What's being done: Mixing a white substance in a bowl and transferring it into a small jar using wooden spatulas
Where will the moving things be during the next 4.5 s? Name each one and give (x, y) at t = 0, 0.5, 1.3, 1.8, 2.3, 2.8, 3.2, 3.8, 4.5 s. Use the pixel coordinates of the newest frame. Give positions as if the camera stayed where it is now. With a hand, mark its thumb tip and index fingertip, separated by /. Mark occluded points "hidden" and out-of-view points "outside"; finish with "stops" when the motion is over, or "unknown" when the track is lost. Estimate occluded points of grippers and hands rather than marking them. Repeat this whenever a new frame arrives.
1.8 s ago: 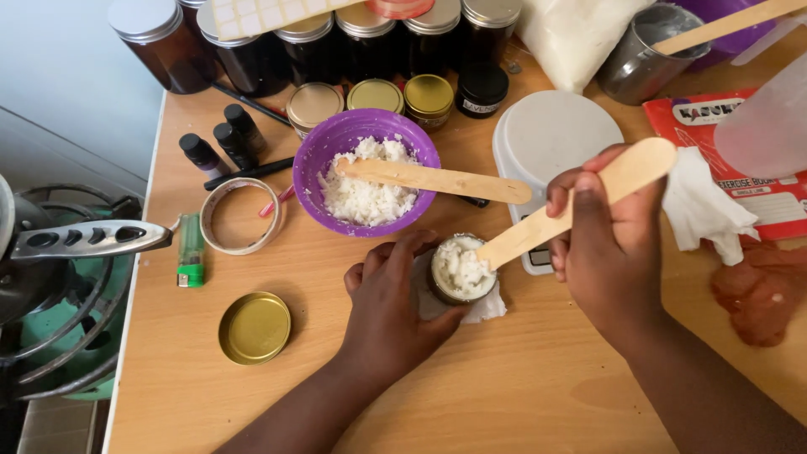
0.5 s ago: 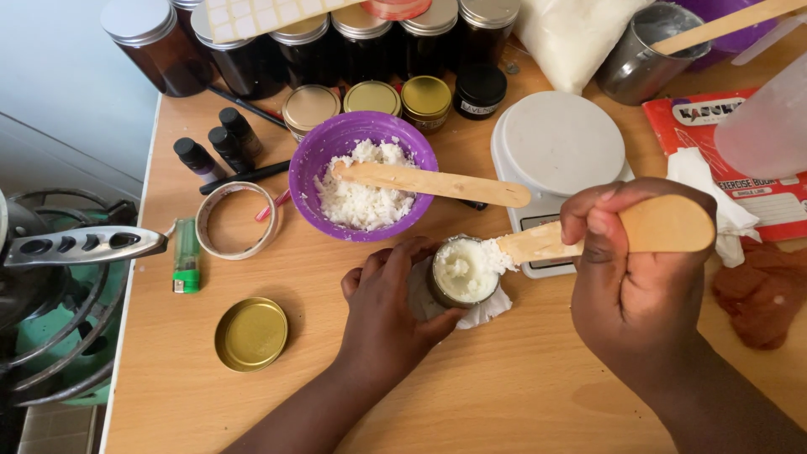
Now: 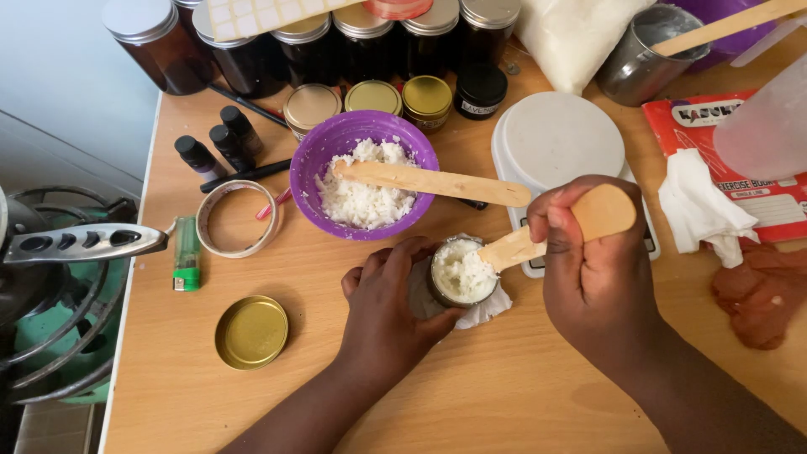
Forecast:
wooden spatula: (555, 231) (560, 205) (584, 253) (563, 218) (565, 198) (563, 179) (367, 208) (279, 139) (237, 183)
wooden spatula: (434, 182) (434, 182) (434, 182) (434, 182) (434, 182) (434, 182) (434, 182) (428, 188) (388, 197)
left hand: (461, 315)/(437, 246) (459, 315)/(438, 246) (460, 317)/(437, 243) (461, 317)/(437, 243) (463, 321)/(436, 241) (434, 287)/(400, 265) (422, 225)/(347, 150) (305, 90)/(319, 107) (229, 118)/(287, 166)
right hand: (564, 212)/(561, 207) (576, 175)/(579, 177) (583, 237)/(590, 229) (569, 199)/(569, 194) (582, 163)/(582, 169) (598, 160)/(601, 148) (391, 276)/(363, 178) (470, 207)/(459, 204) (435, 210)/(435, 257)

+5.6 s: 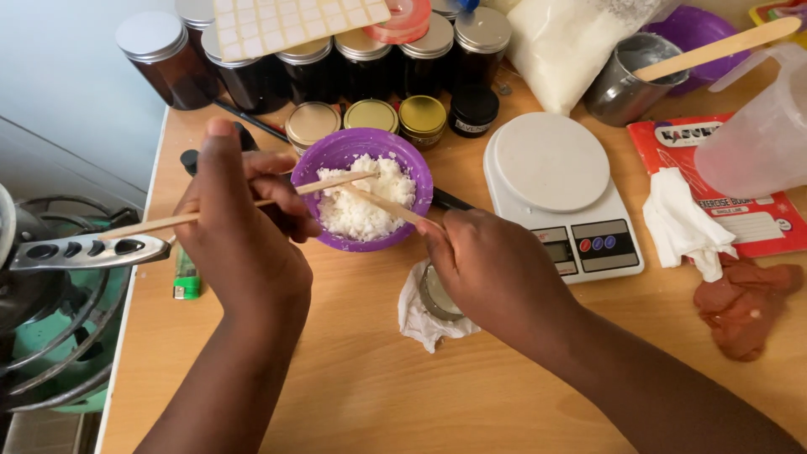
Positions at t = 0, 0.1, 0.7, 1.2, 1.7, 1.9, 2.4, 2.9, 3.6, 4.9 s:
wooden spatula: (237, 207) (253, 209) (292, 214) (323, 223) (290, 216) (282, 212) (300, 215) (260, 205) (271, 219) (503, 201)
wooden spatula: (410, 217) (415, 214) (450, 195) (442, 212) (431, 215) (443, 212) (407, 189) (422, 228) (402, 190) (426, 193)
left hand: (217, 128)/(292, 163) (237, 127)/(317, 165) (272, 159)/(351, 181) (291, 182)/(364, 197) (265, 162)/(340, 187) (248, 156)/(331, 188) (282, 152)/(355, 215) (224, 143)/(297, 207) (294, 181)/(286, 238) (438, 276)/(392, 126)
right hand: (424, 230)/(452, 253) (423, 229)/(453, 244) (446, 215)/(488, 222) (434, 226)/(474, 235) (452, 238)/(493, 253) (480, 222)/(534, 262) (432, 231)/(430, 198) (454, 271)/(447, 232) (433, 214)/(447, 234) (504, 210)/(483, 196)

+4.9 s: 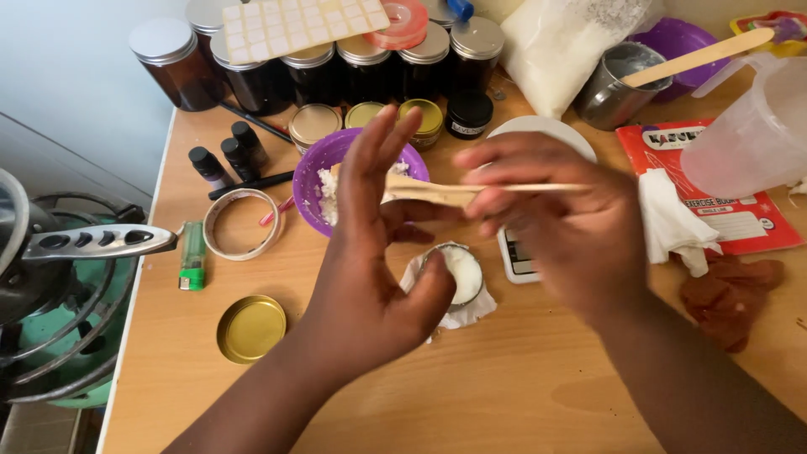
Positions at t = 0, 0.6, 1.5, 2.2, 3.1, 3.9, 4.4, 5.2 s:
wooden spatula: (492, 188) (569, 206) (560, 229) (556, 241) (532, 219) (549, 229) (526, 220) (562, 231)
left hand: (432, 259)/(390, 117) (470, 321)/(420, 261) (451, 320)/(435, 255) (452, 318)/(436, 253) (452, 318)/(439, 254) (452, 320)/(439, 253) (452, 320)/(443, 254) (451, 314)/(444, 245)
right hand: (492, 196)/(473, 185) (642, 178)/(615, 148) (616, 209)/(600, 203) (590, 238)/(589, 231) (557, 191)/(553, 192) (593, 227)/(579, 223) (567, 205)/(551, 208) (590, 217)/(577, 213)

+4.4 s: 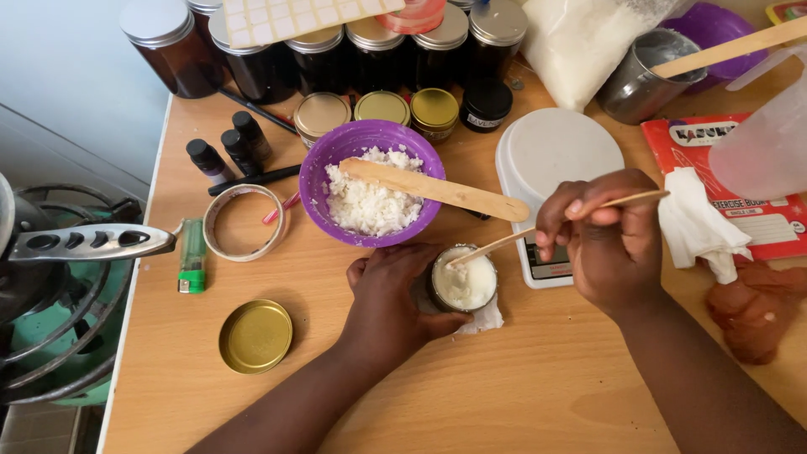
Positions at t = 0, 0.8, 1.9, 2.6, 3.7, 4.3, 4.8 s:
wooden spatula: (555, 226) (598, 242) (554, 224) (593, 227) (555, 234) (575, 209) (568, 250)
left hand: (465, 325)/(456, 255) (464, 320)/(458, 246) (465, 321)/(453, 249) (466, 320)/(452, 245) stops
right hand: (605, 213)/(582, 213) (634, 229)/(615, 222) (585, 188)/(572, 193) (621, 210)/(621, 194) (579, 214)/(567, 210) (608, 179)/(602, 176) (583, 235)/(573, 223)

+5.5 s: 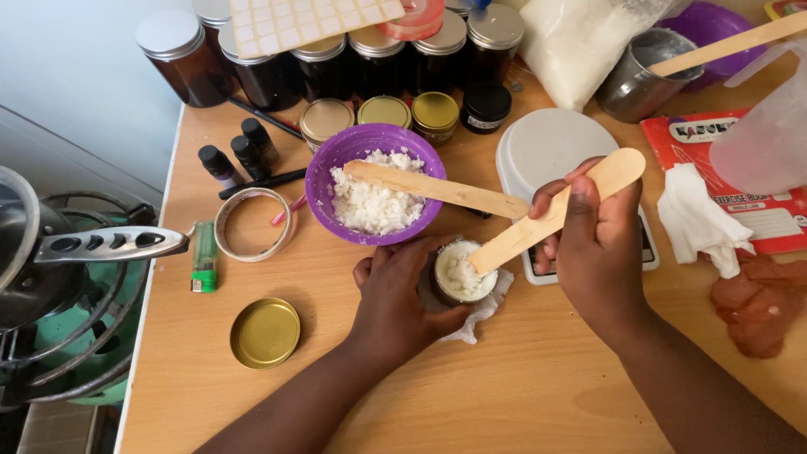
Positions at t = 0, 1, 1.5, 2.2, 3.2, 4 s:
wooden spatula: (555, 212) (550, 231) (570, 212) (552, 241) (601, 220) (553, 231)
right hand: (580, 179)/(576, 185) (570, 212)/(559, 205) (597, 182)/(593, 185) (573, 220)/(562, 217) (621, 200)/(623, 195) (573, 204)/(565, 212)

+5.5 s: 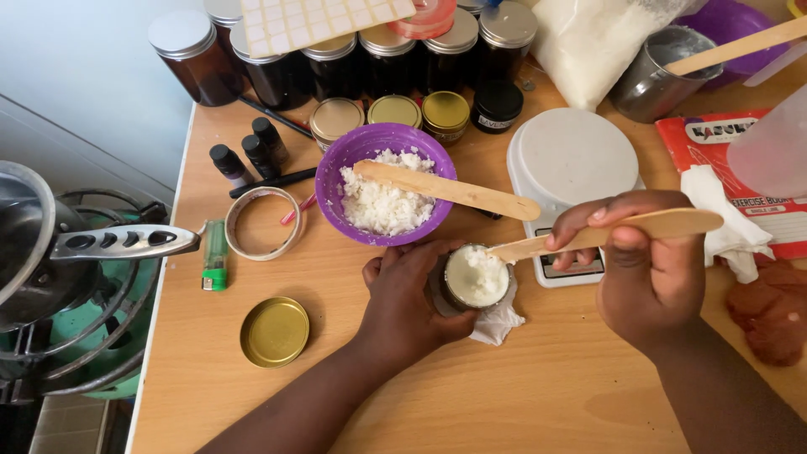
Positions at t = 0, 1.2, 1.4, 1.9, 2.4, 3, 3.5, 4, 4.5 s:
wooden spatula: (603, 236) (620, 237) (628, 237) (567, 221) (605, 248) (575, 225) (570, 218) (562, 180) (390, 240)
small glass jar of white substance: (474, 277) (473, 275) (475, 275) (474, 276) (475, 276) (474, 277) (475, 281) (458, 285) (458, 285)
left hand: (474, 318)/(463, 246) (476, 317)/(464, 249) (475, 321)/(463, 249) (476, 317)/(465, 249) (474, 320)/(462, 248) (477, 317)/(465, 248) (478, 318)/(463, 243) (461, 292)/(443, 284) (429, 231)/(369, 162)
right hand: (626, 232)/(605, 218) (636, 226)/(626, 216) (641, 233)/(635, 218) (593, 200)/(577, 205) (615, 234)/(604, 231) (590, 200)/(580, 205) (601, 187)/(589, 192) (598, 175)/(599, 159) (414, 340)/(393, 194)

